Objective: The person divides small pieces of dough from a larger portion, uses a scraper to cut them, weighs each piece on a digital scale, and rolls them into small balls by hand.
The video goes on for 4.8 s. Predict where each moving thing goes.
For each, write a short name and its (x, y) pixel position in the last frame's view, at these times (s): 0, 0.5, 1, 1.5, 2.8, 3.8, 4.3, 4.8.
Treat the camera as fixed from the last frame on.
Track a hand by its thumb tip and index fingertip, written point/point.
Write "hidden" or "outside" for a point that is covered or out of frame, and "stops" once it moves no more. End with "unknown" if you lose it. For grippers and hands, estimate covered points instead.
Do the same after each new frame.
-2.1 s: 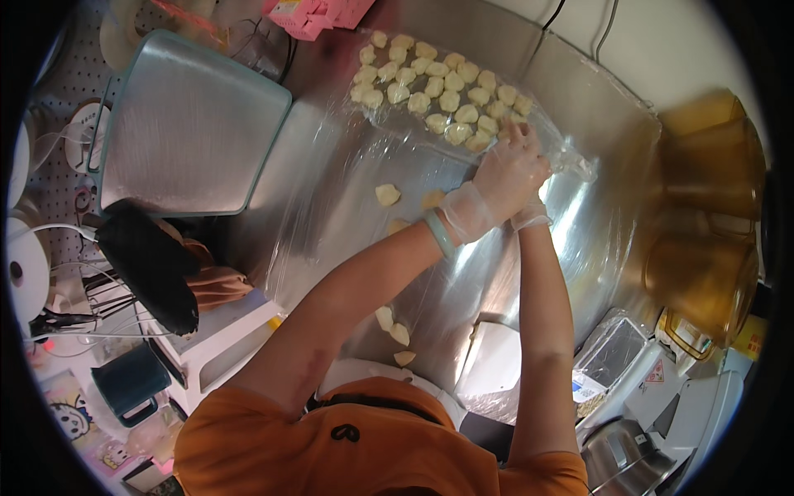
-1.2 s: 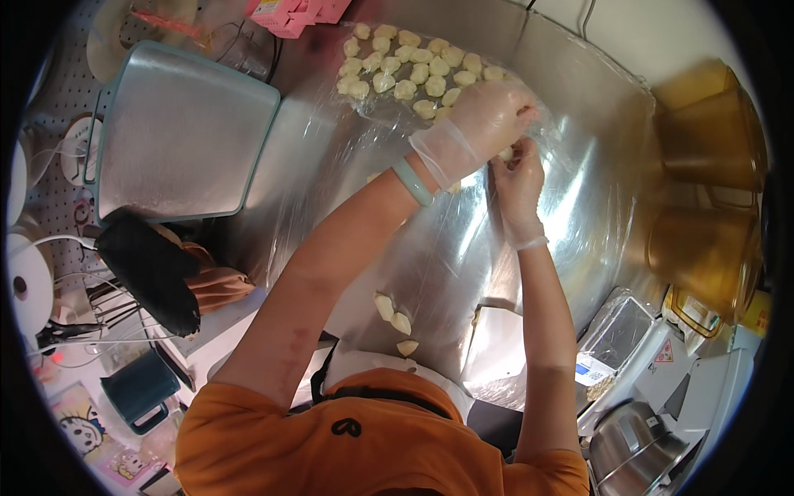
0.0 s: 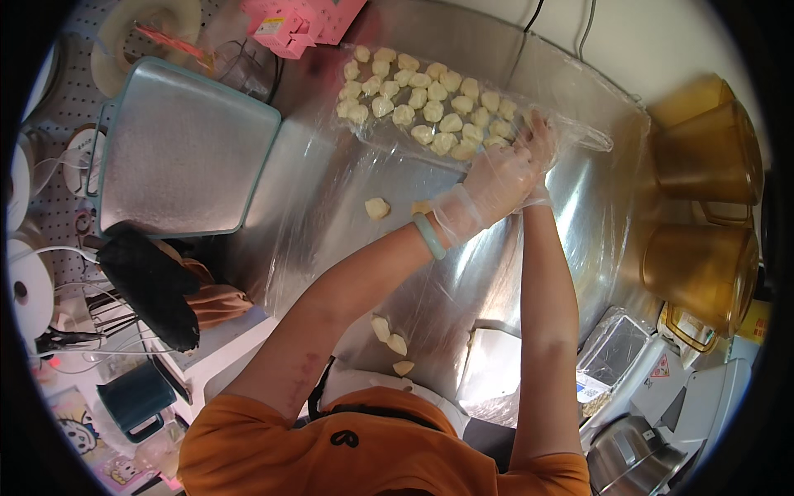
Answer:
clear plastic wrap sheet: (457, 109) (435, 120) (436, 109) (431, 112) (442, 119) (457, 119) stops
left hand: (527, 179)/(526, 178) (528, 188)/(532, 181) (532, 187)/(535, 180) (530, 174)/(535, 145) (538, 179)/(532, 179) (512, 195)/(513, 190) (480, 185)/(475, 180) (400, 137)/(374, 101)
right hand: (524, 124)/(529, 116) (508, 198)/(512, 178) (480, 193)/(490, 178) (525, 149)/(535, 141) (496, 196)/(500, 188) (564, 178)/(550, 174) (574, 199)/(577, 201) (591, 159)/(602, 157)

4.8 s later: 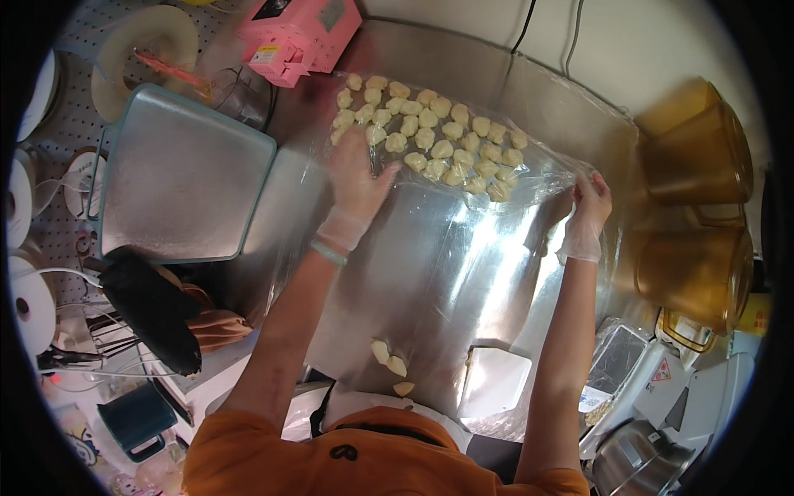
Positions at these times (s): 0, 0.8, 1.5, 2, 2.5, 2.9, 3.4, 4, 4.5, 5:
white plastic dough scraper: (494, 384) (494, 384) (494, 384) (494, 384) (494, 384) (482, 376) (496, 421) (523, 424) (528, 427) (526, 457)
clear plastic wrap sheet: (449, 143) (453, 142) (433, 130) (435, 135) (444, 136) stops
pale dough piece: (403, 388) (403, 388) (403, 388) (403, 388) (403, 388) (403, 388) (403, 388) (403, 388) (521, 388) (628, 366)
small dough scrap: hidden hidden hidden hidden hidden (465, 345) (490, 391) (476, 338) stops
left hand: (393, 164)/(367, 130) (554, 143)/(547, 140) (539, 137)/(537, 134) (526, 122)/(522, 97) (450, 208)/(430, 155) (450, 368)/(467, 341) (489, 412)/(514, 380) (457, 350)/(483, 333) (419, 378)/(427, 371) (615, 364)/(634, 361)
right hand: (581, 176)/(592, 173) (548, 165)/(535, 155) (569, 252)/(569, 252) (567, 240)/(583, 222) (543, 267)/(572, 237) (501, 375)/(519, 369) (522, 409)/(525, 390) (548, 415)/(556, 397) (545, 419)/(549, 409) (528, 456)/(535, 449)

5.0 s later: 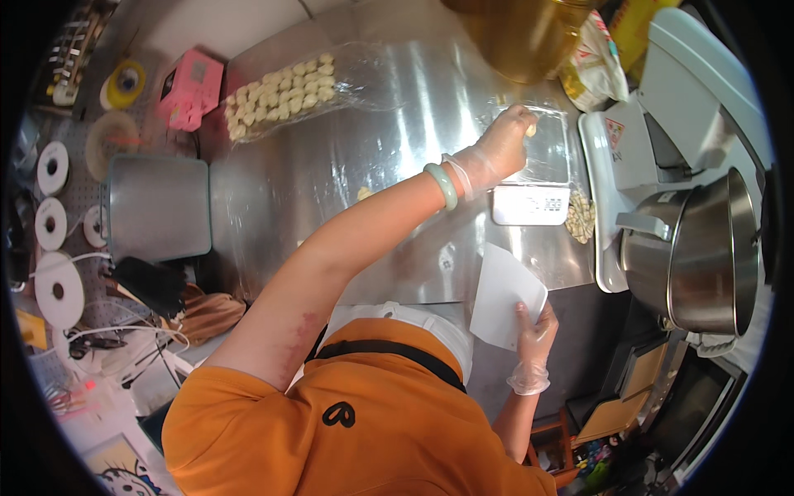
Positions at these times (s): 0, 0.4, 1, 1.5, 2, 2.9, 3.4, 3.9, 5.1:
white plastic dough scraper: (506, 296) (529, 296) (505, 291) (402, 236) (381, 232) (433, 248) (440, 225) (430, 234) (459, 256)
small dough scrap: hidden hidden hidden (384, 205) (382, 205) (528, 139) hidden hidden hidden
left hand: (519, 139)/(538, 124) (512, 139)/(529, 121) (531, 142)/(533, 114) (373, 210)/(372, 199) (385, 212)/(383, 200) (523, 140)/(529, 136) (408, 139)/(413, 122) (380, 201)/(384, 198) (534, 146)/(534, 135)
right hand: (520, 303)/(528, 292) (534, 303)/(539, 292) (507, 302)/(513, 290) (427, 232)/(436, 219) (399, 229)/(403, 226) (433, 237)/(438, 231) (449, 221)/(447, 211) (448, 225)/(446, 216) (463, 259)/(471, 253)

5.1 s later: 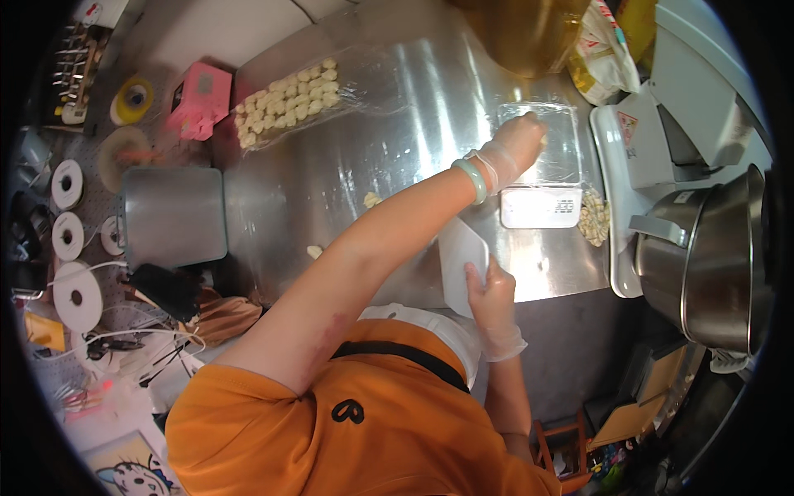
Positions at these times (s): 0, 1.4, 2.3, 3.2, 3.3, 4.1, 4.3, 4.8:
white plastic dough scraper: (462, 264) (392, 249) (485, 261) (442, 237) (430, 236) (393, 247) (424, 239) (450, 259)
pale dough piece: (542, 140) (351, 149) stops
pale dough piece: hidden (357, 247) (536, 148) (420, 206) (413, 210) (380, 238) (349, 236) (525, 143)
left hand: (544, 145)/(544, 133) (352, 256)/(356, 239) (526, 136)/(536, 115) (421, 207)/(430, 197) (415, 213)/(425, 203) (381, 245)/(391, 234) (352, 238)/(360, 223) (519, 155)/(525, 140)
right hand: (469, 265)/(478, 259) (399, 252)/(409, 245) (495, 269)/(502, 263) (461, 275)/(464, 265) (451, 275)/(451, 265) (407, 247)/(408, 240) (433, 229)/(435, 222) (460, 246)/(461, 239)

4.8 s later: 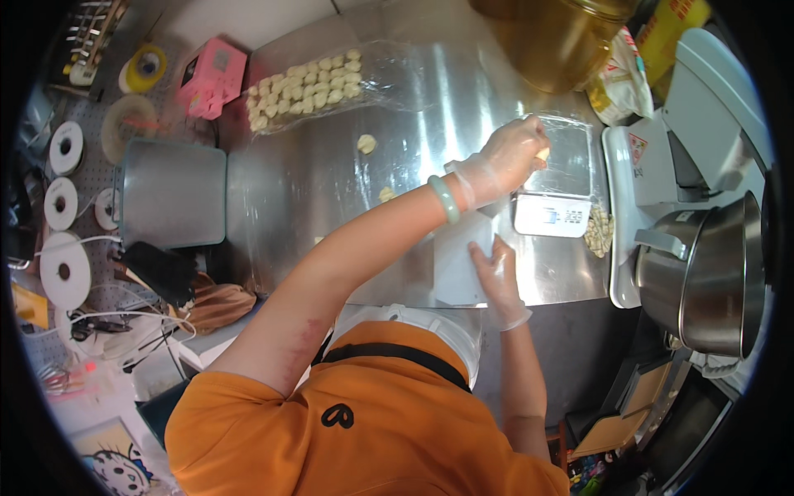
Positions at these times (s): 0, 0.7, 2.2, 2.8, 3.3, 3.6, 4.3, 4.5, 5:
white plastic dough scraper: (462, 259) (468, 242) (448, 226) (448, 239) (481, 247) (502, 261) (521, 284) (524, 285) (421, 233)
small dough offcut: (417, 217) (433, 209) (427, 210) (426, 215) (412, 214) hidden hidden hidden (416, 195)
left hand: (538, 163)/(544, 150) (432, 193)/(439, 188) (426, 213)/(435, 203) (425, 216)/(432, 213) (412, 218)/(414, 210) (426, 201)/(433, 192) (546, 152)/(549, 152) (530, 143)/(543, 134) (403, 232)/(398, 224)
right hand: (473, 247)/(473, 241) (489, 235)/(487, 224) (464, 256)/(468, 255) (460, 255)/(466, 252) (491, 241)/(493, 231) (515, 258)/(517, 244) (536, 291)/(540, 282) (539, 291)/(543, 281) (441, 255)/(442, 251)

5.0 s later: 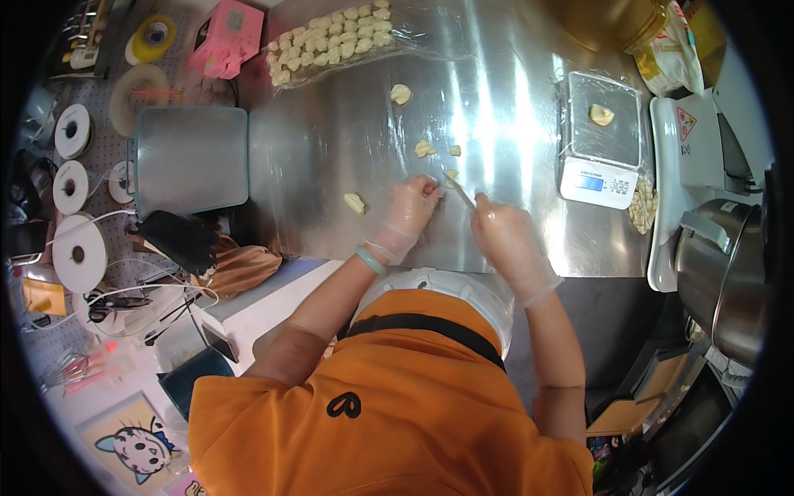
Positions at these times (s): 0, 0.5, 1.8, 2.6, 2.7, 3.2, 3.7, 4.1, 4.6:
white plastic dough scraper: (462, 192) (458, 184) (533, 233) (512, 237) (507, 235) (498, 230) (498, 235) (511, 242) (512, 237)
pale dough piece: (399, 94) (399, 94) (399, 94) (399, 94) (399, 94) (402, 94) (470, 70) (604, 123) (608, 120)
pale dough piece: (600, 114) (600, 114) (600, 114) (471, 78) (462, 86) (458, 95) stops
left hand: (440, 190)/(434, 182) (441, 183)/(436, 183) (583, 100)/(590, 91) (484, 82)/(481, 72) (468, 89)/(470, 75) (408, 101)/(409, 75) (475, 75)/(480, 62) (592, 128)/(614, 119) (602, 113)/(617, 94)
right hand: (483, 217)/(484, 213) (477, 202)/(479, 196) (542, 241)/(550, 229) (522, 241)/(527, 226) (517, 239)/(523, 225) (507, 231)/(511, 216) (507, 240)/(517, 225) (520, 252)/(531, 237) (522, 250)/(532, 234)

